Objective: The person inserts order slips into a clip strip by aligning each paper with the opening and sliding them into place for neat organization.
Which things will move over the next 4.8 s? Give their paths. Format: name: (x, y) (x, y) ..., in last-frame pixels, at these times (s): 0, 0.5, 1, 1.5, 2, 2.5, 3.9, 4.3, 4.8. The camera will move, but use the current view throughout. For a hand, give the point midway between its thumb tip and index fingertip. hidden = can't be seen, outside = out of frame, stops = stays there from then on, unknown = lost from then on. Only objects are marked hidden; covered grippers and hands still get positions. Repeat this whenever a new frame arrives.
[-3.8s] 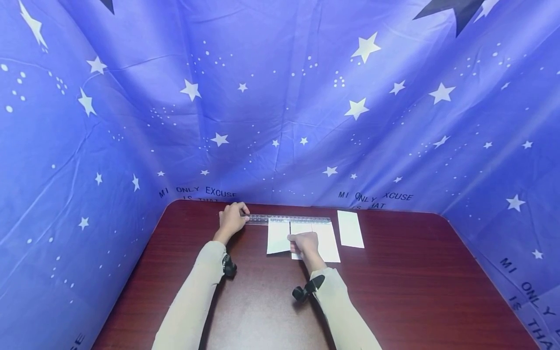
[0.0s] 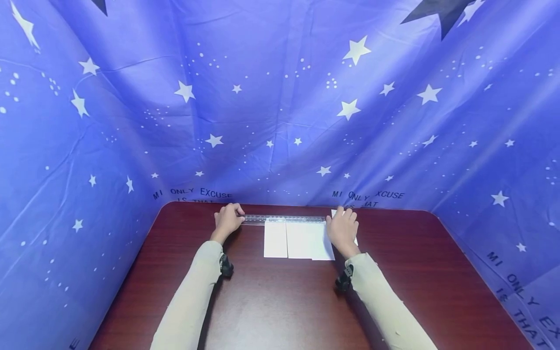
right hand: (342, 213) (355, 222) (355, 226) (357, 224) stops

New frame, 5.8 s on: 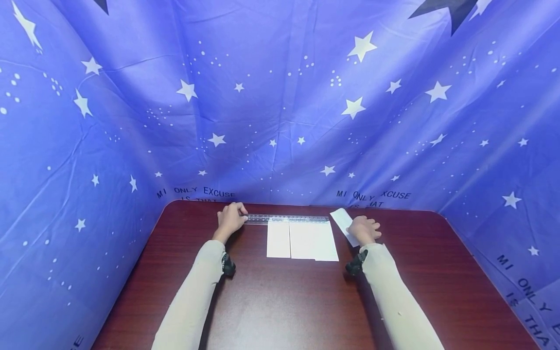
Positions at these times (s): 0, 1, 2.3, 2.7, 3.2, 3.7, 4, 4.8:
white paper order slip: (348, 226) (350, 226) (348, 225) (341, 224) (316, 228) (286, 239) (270, 243) (244, 242)
right hand: (366, 226) (362, 230) (367, 234) (359, 230) (335, 231) (303, 238) (286, 242) (261, 242)

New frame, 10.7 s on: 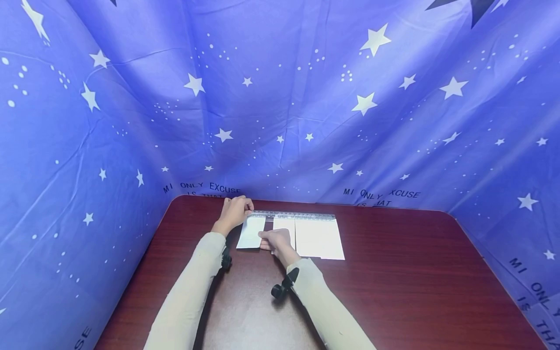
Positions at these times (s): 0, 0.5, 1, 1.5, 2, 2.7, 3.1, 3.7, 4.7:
right hand: (266, 235) (267, 234) (271, 234) (273, 234) (273, 234) (275, 234) stops

